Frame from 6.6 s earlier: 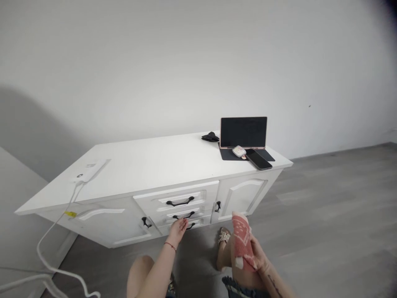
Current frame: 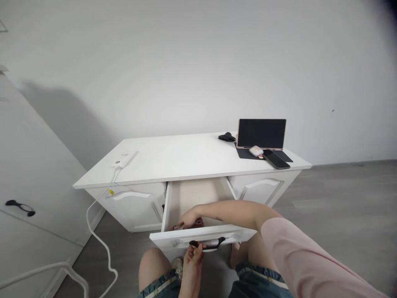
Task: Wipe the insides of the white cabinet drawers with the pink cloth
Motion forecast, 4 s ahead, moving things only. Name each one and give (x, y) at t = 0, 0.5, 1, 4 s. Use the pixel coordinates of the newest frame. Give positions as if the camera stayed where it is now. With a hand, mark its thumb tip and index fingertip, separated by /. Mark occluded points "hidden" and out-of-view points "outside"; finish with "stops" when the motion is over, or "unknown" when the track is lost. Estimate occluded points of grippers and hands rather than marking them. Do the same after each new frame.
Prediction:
pink patterned cloth: hidden (160, 248) (213, 231) hidden
white drawer with black handle: (205, 240) (208, 238) (202, 238) (202, 219)
left hand: (201, 244)/(199, 246) (201, 244)/(197, 242) (203, 245)/(199, 242) (200, 223)/(200, 224)

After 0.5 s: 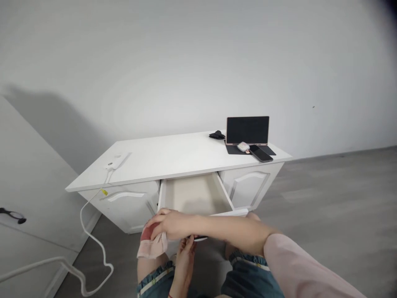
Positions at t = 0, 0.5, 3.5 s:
pink patterned cloth: (153, 239) (202, 221) hidden
white drawer with black handle: (200, 229) (193, 230) (194, 212)
left hand: (193, 234)/(189, 234) (194, 235)/(191, 233) (192, 217)/(191, 217)
right hand: (164, 231)/(154, 241) (199, 235)/(194, 232) unknown

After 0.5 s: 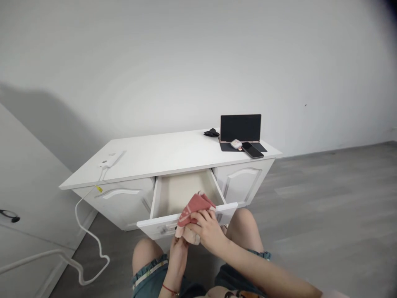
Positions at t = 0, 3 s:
white drawer with black handle: (186, 223) (187, 207)
left hand: (187, 229)/(184, 226) (185, 212)/(184, 212)

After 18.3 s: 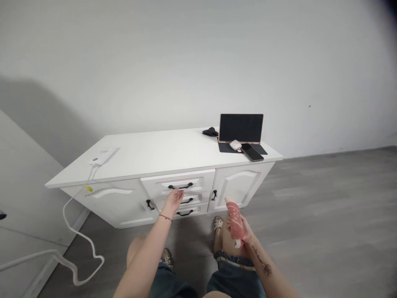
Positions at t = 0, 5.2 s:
white drawer with black handle: (179, 184) (182, 231)
left hand: (178, 189)/(176, 187) (178, 231)/(178, 235)

